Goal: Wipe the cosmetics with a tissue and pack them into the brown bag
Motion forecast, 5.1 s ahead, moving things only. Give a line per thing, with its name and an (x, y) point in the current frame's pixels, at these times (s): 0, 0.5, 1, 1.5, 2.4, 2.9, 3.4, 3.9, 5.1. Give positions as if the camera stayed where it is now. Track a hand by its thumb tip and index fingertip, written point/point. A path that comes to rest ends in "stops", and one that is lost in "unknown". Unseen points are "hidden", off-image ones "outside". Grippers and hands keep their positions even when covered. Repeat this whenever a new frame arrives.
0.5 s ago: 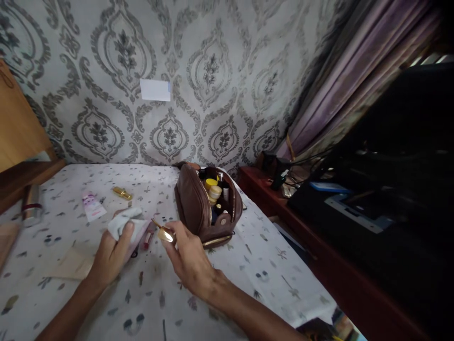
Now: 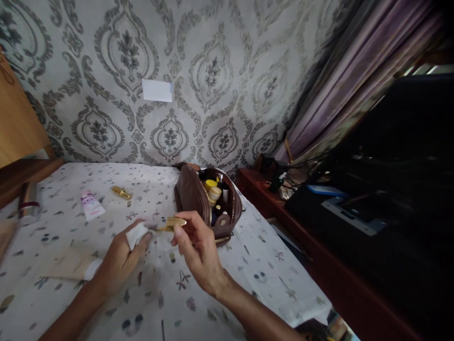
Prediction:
white tissue: (137, 234) (138, 234) (145, 242) (151, 248) (156, 253) (157, 253) (138, 230) (122, 220) (136, 225)
tapered gold cosmetic tube: (172, 224) (228, 176) (227, 186) hidden hidden hidden hidden hidden hidden
left hand: (151, 231)/(155, 227) (150, 230)/(152, 234) (156, 241)/(159, 226) (158, 248)/(162, 229) (164, 250)/(166, 236) (166, 252)/(168, 238) (145, 228)/(148, 230) (125, 209)/(131, 224) (146, 225)/(141, 242)
right hand: (173, 229)/(170, 224) (230, 177)/(226, 168) (227, 187)/(227, 186) (225, 194)/(224, 192) (224, 195)/(223, 193) (225, 196)/(221, 190) (202, 218)/(208, 225) (166, 234)/(157, 230) (151, 246)/(146, 238)

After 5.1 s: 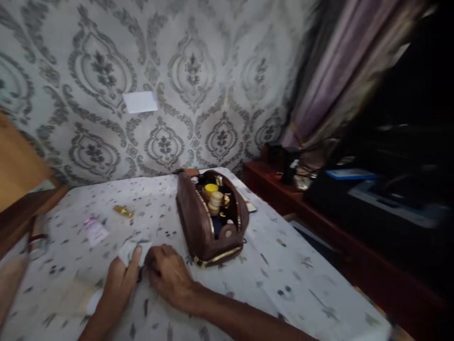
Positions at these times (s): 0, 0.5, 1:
white tissue: (132, 251) (119, 244) (32, 259)
left hand: (142, 250)/(140, 268) (124, 236)/(129, 251) (29, 243)/(47, 246)
right hand: (154, 271)/(148, 262) (154, 260)/(149, 259) (132, 235)/(130, 233)

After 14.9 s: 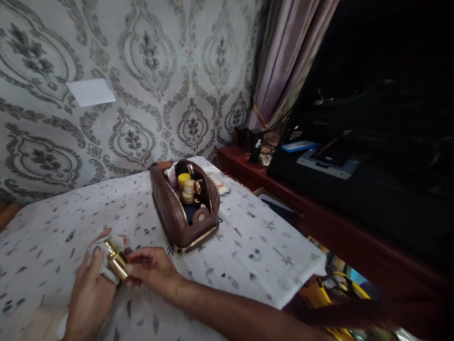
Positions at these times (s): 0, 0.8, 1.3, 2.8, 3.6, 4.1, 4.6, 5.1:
white tissue: hidden (118, 255) (120, 257) (120, 264) (115, 264) (125, 265) (115, 265) (108, 266)
shiny gold cylindrical bottle: (116, 260) (128, 243) (128, 240) (131, 263) (130, 259) (133, 253) (130, 246) (119, 256)
right hand: (121, 270)/(125, 263) (120, 267)/(132, 256) (123, 258)/(132, 251) (130, 248)/(137, 241) (133, 242)/(134, 232) (133, 243)/(141, 239) (123, 257)/(128, 251) (117, 275)/(117, 265)

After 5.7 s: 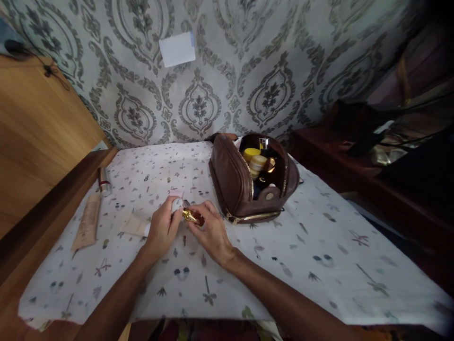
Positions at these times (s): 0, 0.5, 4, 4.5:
left hand: (179, 208)/(182, 205) (171, 198)/(177, 193) unknown
right hand: (191, 220)/(185, 212) (184, 221)/(183, 211) (247, 145)/(241, 148) (212, 228)/(206, 221)

